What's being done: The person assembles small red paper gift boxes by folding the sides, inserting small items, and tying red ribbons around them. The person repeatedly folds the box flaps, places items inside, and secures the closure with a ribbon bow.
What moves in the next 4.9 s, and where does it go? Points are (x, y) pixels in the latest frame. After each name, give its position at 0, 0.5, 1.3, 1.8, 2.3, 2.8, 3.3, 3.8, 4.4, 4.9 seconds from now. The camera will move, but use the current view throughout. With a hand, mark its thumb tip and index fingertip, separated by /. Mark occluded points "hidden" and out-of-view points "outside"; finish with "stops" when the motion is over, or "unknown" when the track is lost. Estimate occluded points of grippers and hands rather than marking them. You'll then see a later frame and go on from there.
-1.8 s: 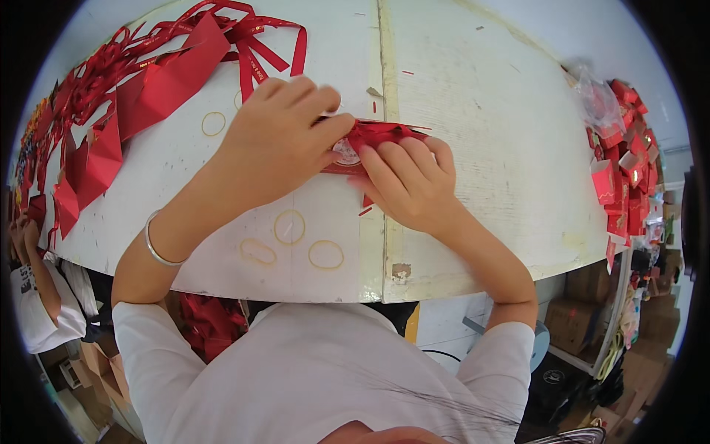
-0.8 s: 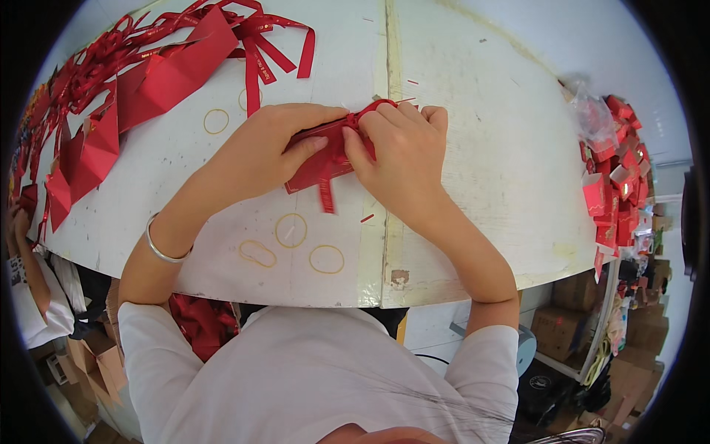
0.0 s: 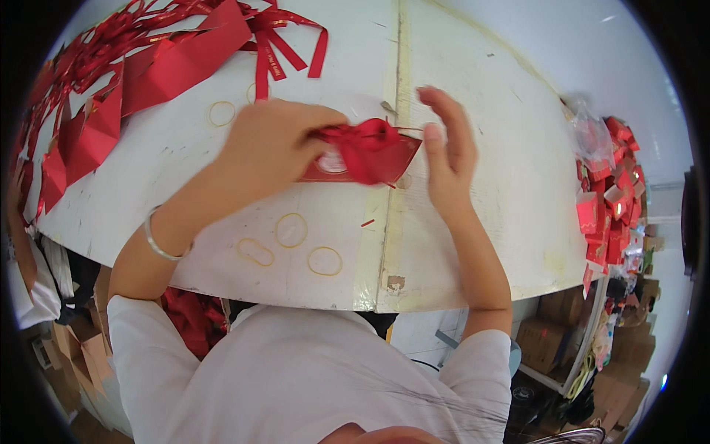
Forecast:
red gift box with ribbon bow: (349, 153) (145, 330) hidden hidden hidden hidden hidden hidden hidden hidden
red folding paper gift box: (186, 61) (186, 61) (183, 58) (196, 75) (261, 188) (258, 189) (310, 200) (316, 209) (304, 202) (292, 199)
left hand: (313, 145)/(332, 113) (117, 338)/(101, 302) (190, 117)/(181, 82) (202, 74)/(185, 72) (249, 229)/(232, 208) (223, 117)/(221, 99) (310, 119)/(317, 84) (318, 118)/(330, 89) (307, 111)/(304, 101) (295, 112)/(294, 103)
right hand: (421, 123)/(425, 94) (378, 100)/(372, 81) (223, 66)/(219, 42) (291, 81)/(262, 56) (323, 253)/(296, 234) (314, 279)/(287, 242) (338, 106)/(338, 100) (350, 117)/(342, 113) (340, 111)/(346, 112) (322, 108)/(322, 105)

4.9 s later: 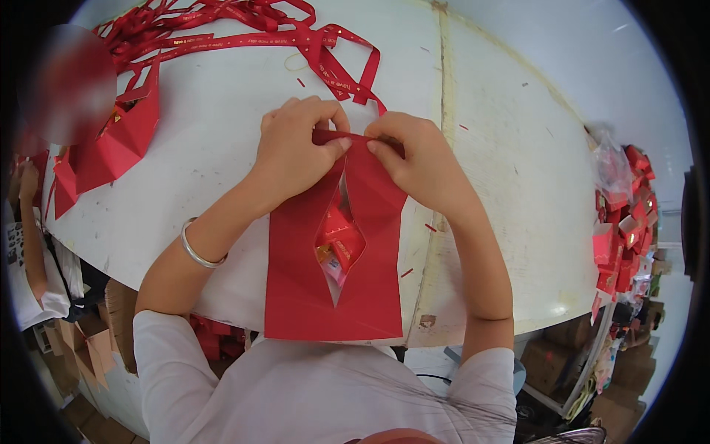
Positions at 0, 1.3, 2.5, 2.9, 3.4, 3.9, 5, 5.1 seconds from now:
red folding paper gift box: (337, 239) (345, 242) (361, 196) (354, 199) (350, 175) (358, 178) (371, 171) (379, 181)
left hand: (341, 144)/(341, 134) (346, 145)/(340, 123) (329, 108)/(320, 90) (335, 220)/(355, 164) (328, 266)/(335, 250) (330, 251)/(338, 242) (349, 121)/(350, 114) (359, 148)/(367, 141)
right hand: (372, 144)/(371, 139) (402, 152)/(394, 148) (409, 263)/(412, 253) (371, 283)/(362, 272) (383, 263)/(380, 252) (383, 254)/(390, 254) (394, 230)/(411, 212) (409, 192)/(437, 163)

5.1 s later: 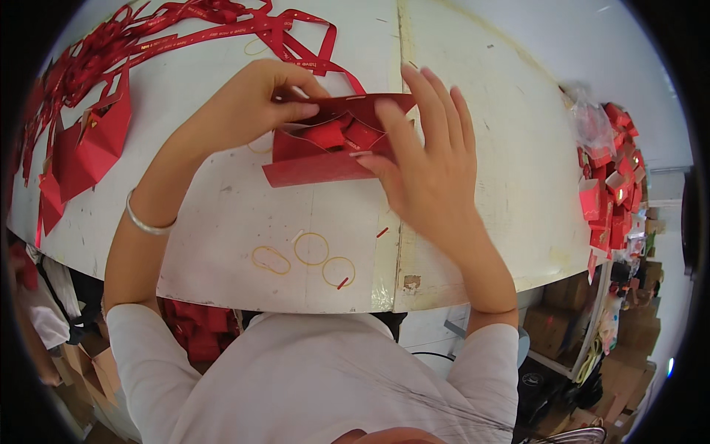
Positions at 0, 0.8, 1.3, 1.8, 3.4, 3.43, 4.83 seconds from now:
red folding paper gift box: (338, 139) (324, 176) (284, 173) (295, 155) (321, 175) (324, 175) (356, 152)
red ribbon with gold lettering: (327, 55) (327, 55) (327, 55) (327, 55) (327, 55) (327, 55) (422, 261)
left hand: (317, 111)/(325, 106) (289, 194)/(304, 178) (248, 195)/(253, 166) (302, 216)/(288, 189) (287, 165)/(297, 146) (287, 167)/(297, 148) (336, 145)/(332, 128)
right hand: (368, 144)/(390, 110) (383, 222)/(386, 209) (444, 120)/(440, 109) (292, 167)/(334, 181) (384, 99)/(370, 93) (385, 100)/(370, 93) (381, 153)/(368, 157)

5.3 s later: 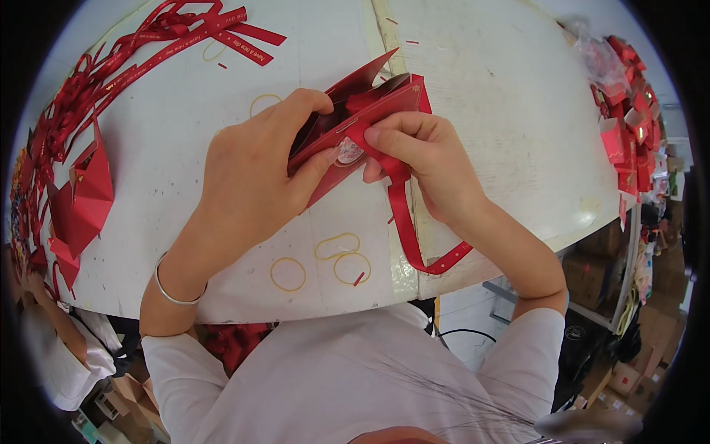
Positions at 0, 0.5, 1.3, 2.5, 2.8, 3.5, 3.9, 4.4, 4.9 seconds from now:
red folding paper gift box: (349, 128) (354, 126) (351, 140) (354, 156) (353, 155) (353, 157) (344, 155) (326, 118) (330, 110)
red ribbon with gold lettering: (430, 268) (431, 271) (434, 271) (436, 263) (438, 265) (437, 262) (435, 260) (366, 148) (453, 149)
left hand: (325, 152)/(322, 111) (335, 159)/(327, 128) (330, 116)/(327, 110) (324, 108)/(319, 119) (323, 114)/(321, 120) (321, 116)/(320, 120) (321, 109)/(309, 98) (296, 114)/(305, 64) (285, 106)/(305, 59)
right hand: (370, 131)/(359, 141) (372, 128)/(361, 142) (357, 132)/(357, 138) (348, 114)/(350, 127) (356, 117)/(351, 128) (348, 121)/(348, 129) (333, 120)/(323, 124) (423, 146)/(392, 174) (548, 184)/(529, 197)

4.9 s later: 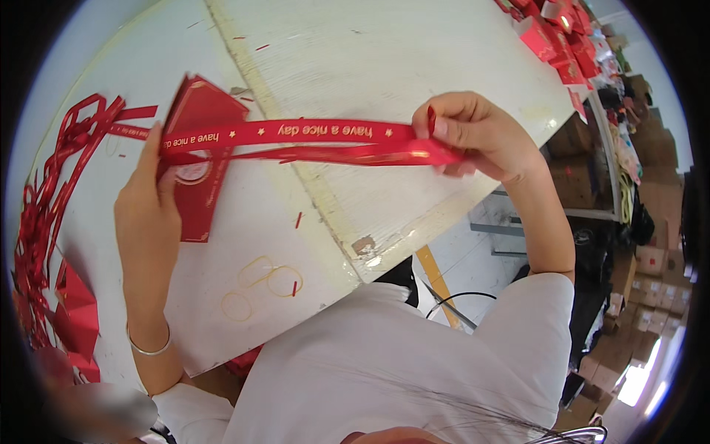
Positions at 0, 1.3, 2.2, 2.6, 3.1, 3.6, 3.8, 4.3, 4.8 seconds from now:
red folding paper gift box: (197, 159) (218, 195) (212, 179) (202, 168) (202, 165) (202, 167) (202, 167) (194, 172) (190, 177)
red ribbon with gold lettering: (311, 135) (250, 91) (244, 127) (216, 114) (209, 113) (167, 125) (175, 133) (179, 138) (165, 138)
left hand: (165, 174)/(162, 128) (184, 196)/(188, 153) (200, 177)/(204, 162) (193, 143)/(194, 141) (184, 125)/(187, 132) (177, 128)/(188, 142) (185, 142)/(194, 142) (180, 171)/(181, 144) (173, 170)/(170, 137)
right hand: (429, 116)/(415, 142) outside (228, 121)/(223, 137) (223, 93)/(213, 106) (238, 40)/(230, 110) (204, 156)/(210, 143) (225, 174)/(221, 169) (191, 163)/(179, 150) (177, 156)/(176, 144)

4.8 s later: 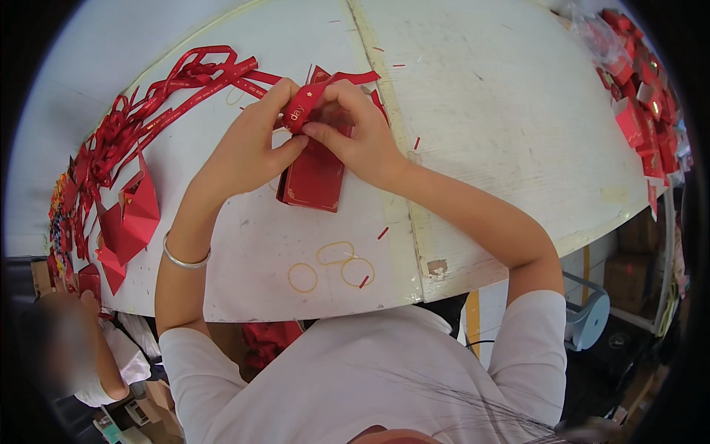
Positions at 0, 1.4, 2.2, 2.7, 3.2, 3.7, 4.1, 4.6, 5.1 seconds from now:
red folding paper gift box: (315, 150) (320, 151) (321, 160) (314, 158) (313, 160) (315, 157) (319, 164) (307, 165) (305, 164)
red ribbon with gold lettering: (304, 109) (311, 118) (323, 149) (315, 145) (311, 139) (313, 131) (314, 141) (316, 156) (302, 164)
left hand: (301, 137)/(310, 109) (304, 138)/(301, 117) (284, 162)/(291, 159) (277, 160)/(279, 155) (278, 154)/(281, 149) (275, 150)/(281, 142) (278, 155)/(278, 155) (304, 227)/(306, 223) (286, 193)/(259, 175)
right hand: (308, 127)/(312, 117) (310, 141)/(301, 134) (332, 140)/(325, 131) (369, 105)/(368, 97) (369, 174)/(358, 169) (423, 127)/(452, 146) (375, 111)/(409, 141) (349, 139)/(344, 134) (347, 142)/(336, 132)

